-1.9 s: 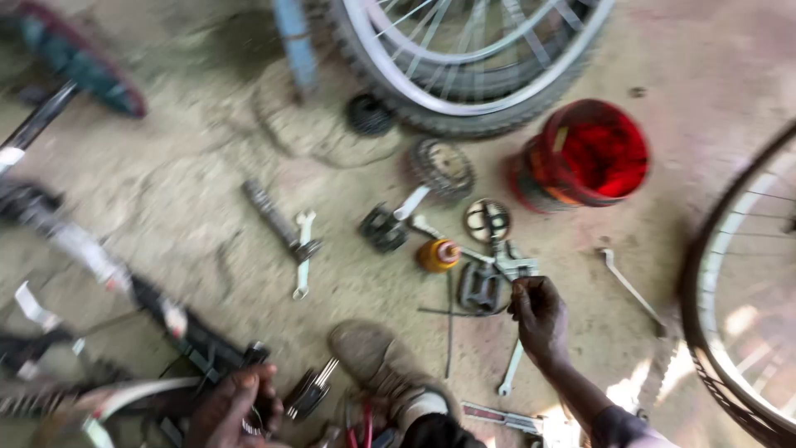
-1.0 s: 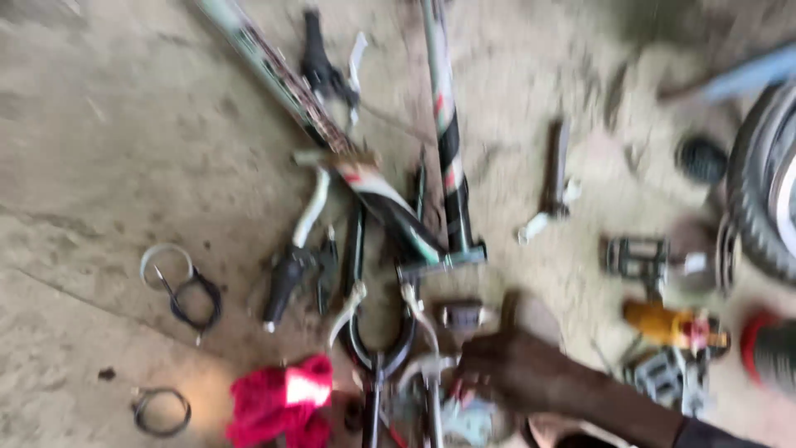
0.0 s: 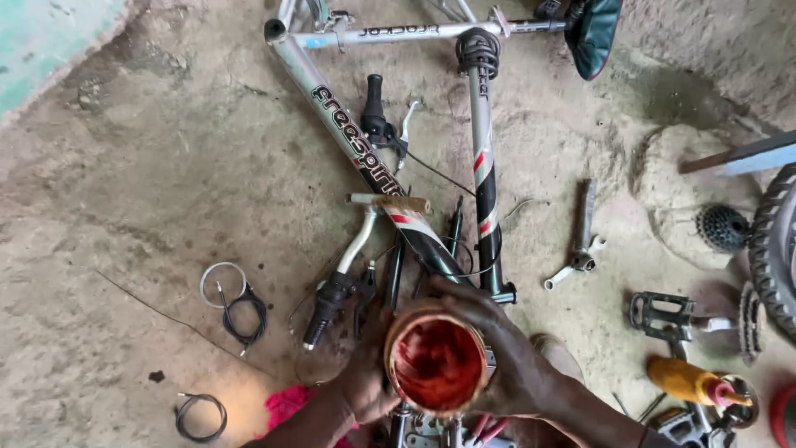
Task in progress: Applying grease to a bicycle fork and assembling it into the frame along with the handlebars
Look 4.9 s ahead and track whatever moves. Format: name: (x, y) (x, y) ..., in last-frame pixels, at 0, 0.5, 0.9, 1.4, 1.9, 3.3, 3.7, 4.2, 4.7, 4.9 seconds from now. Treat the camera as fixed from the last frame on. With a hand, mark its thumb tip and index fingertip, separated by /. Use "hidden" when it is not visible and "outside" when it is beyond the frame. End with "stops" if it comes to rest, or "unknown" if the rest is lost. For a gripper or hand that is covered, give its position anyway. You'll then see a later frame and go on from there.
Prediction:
tan jar of red grease: (437, 358) (409, 324) (410, 321) (403, 311) (418, 318) (616, 327) (608, 332) stops
left hand: (374, 331)/(422, 349) (376, 351)/(394, 264) (387, 363)/(387, 262) (383, 348)/(382, 258) (397, 355)/(393, 274) (318, 294)/(349, 297) (282, 319)/(323, 350) (118, 370)/(162, 344) (306, 304)/(300, 322) (297, 311)/(283, 334)
right hand: (438, 414)/(444, 305) (448, 400)/(451, 352) (449, 367)/(456, 348) (435, 378)/(466, 359) (441, 375)/(467, 336) (616, 337)/(683, 315) outside/(766, 301) (492, 309)/(522, 252) (434, 322)/(424, 291) (430, 321)/(422, 298)

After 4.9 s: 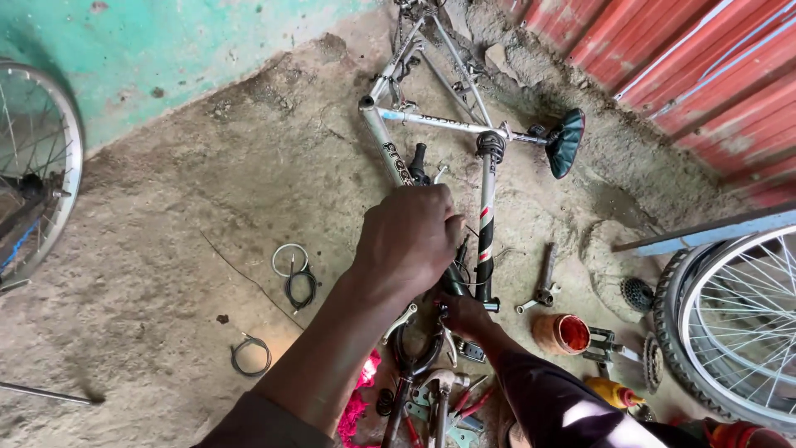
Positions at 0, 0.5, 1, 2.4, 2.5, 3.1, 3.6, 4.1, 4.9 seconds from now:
left hand: (451, 222)/(438, 234) (442, 216)/(431, 225) (464, 227)/(445, 227) (479, 242)/(458, 236) (477, 242)/(458, 236) (481, 242)/(460, 239) (482, 245)/(457, 242) (484, 248)/(461, 245) (487, 255)/(466, 254)
right hand: (441, 319)/(435, 304) (455, 316)/(457, 310) (441, 325)/(453, 323) (439, 339)/(442, 316) (439, 338)/(444, 316) (434, 331)/(437, 318) (433, 330)/(437, 316) (420, 333)/(427, 322) (426, 315)/(430, 311)

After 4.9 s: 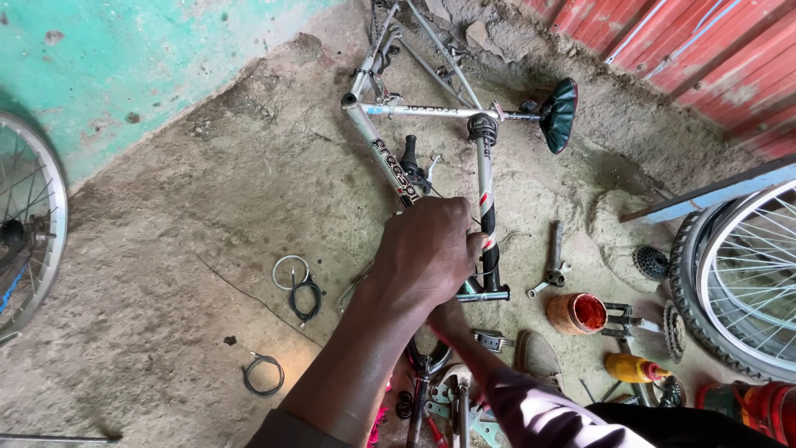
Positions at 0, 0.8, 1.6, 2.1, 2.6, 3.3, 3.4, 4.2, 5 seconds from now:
left hand: (476, 243)/(454, 243) (469, 236)/(451, 230) (458, 241)/(444, 238) (458, 246)/(444, 243) unknown
right hand: (429, 305)/(433, 300) (457, 290)/(455, 289) (446, 288)/(441, 286) (462, 284)/(457, 283) (455, 284)/(449, 284) (465, 294)/(458, 295) (465, 294)/(458, 295) (465, 305)/(457, 307) (449, 286)/(440, 289)

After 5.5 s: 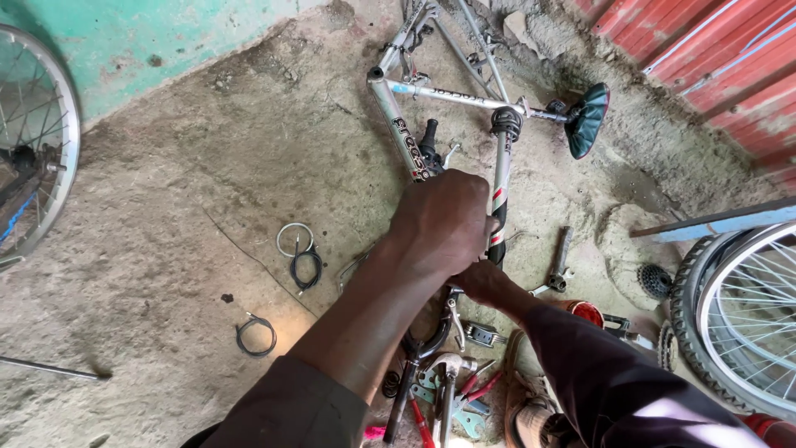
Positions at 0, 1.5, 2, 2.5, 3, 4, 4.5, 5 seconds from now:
tan jar of red grease: (582, 314) (582, 314) (586, 284) (590, 265) (575, 256) (655, 280) stops
left hand: (484, 224)/(465, 219) (469, 329)/(465, 335) (587, 243)/(585, 263) (601, 237)/(579, 250) (580, 224)/(567, 242) (474, 243)/(477, 241) (498, 261)/(480, 262) (507, 255)/(487, 258)
right hand: (465, 280)/(455, 282) (562, 336)/(620, 306) (610, 309)/(665, 292) (595, 301)/(613, 280) (602, 298)/(628, 287) (588, 295)/(628, 295) (525, 325)/(528, 304) (521, 321)/(525, 304)

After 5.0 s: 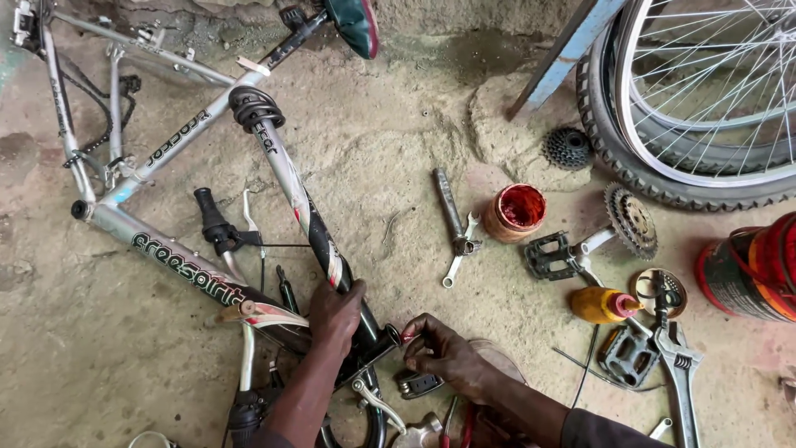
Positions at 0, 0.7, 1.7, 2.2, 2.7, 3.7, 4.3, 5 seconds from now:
silver and black bicycle frame with saddle: (302, 209) (282, 205) (226, 201) (230, 199) stops
left hand: (359, 285)/(349, 297) (350, 292)/(342, 306) (296, 310)/(302, 314) (300, 312)/(307, 319) (298, 312)/(306, 315) (299, 317)/(305, 322) stops
right hand: (408, 369)/(403, 339) (414, 369)/(403, 332) (407, 442)/(349, 402) outside/(330, 394) (417, 430)/(345, 399) (377, 442)/(352, 393) outside/(341, 404) (423, 427)/(349, 371)

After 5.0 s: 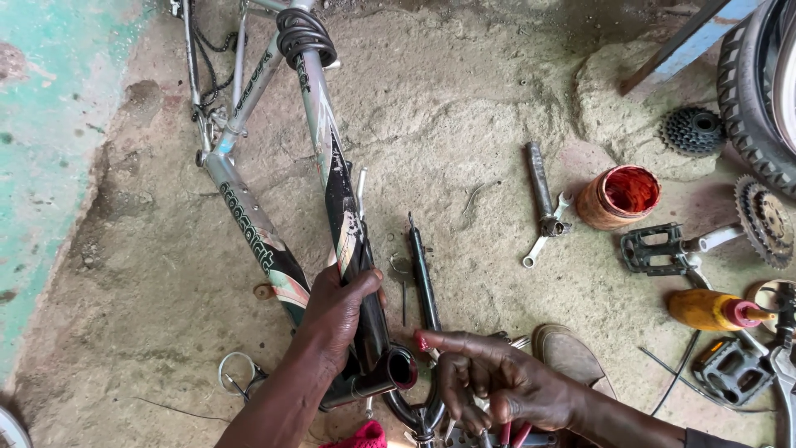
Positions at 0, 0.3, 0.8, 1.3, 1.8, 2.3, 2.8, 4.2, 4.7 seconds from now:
right hand: (500, 412)/(420, 338) (495, 423)/(411, 349) (420, 429)/(399, 311) (434, 431)/(408, 363) (443, 422)/(428, 362) (496, 425)/(412, 342) outside/(395, 375) (539, 373)/(419, 357) (536, 367)/(411, 366)

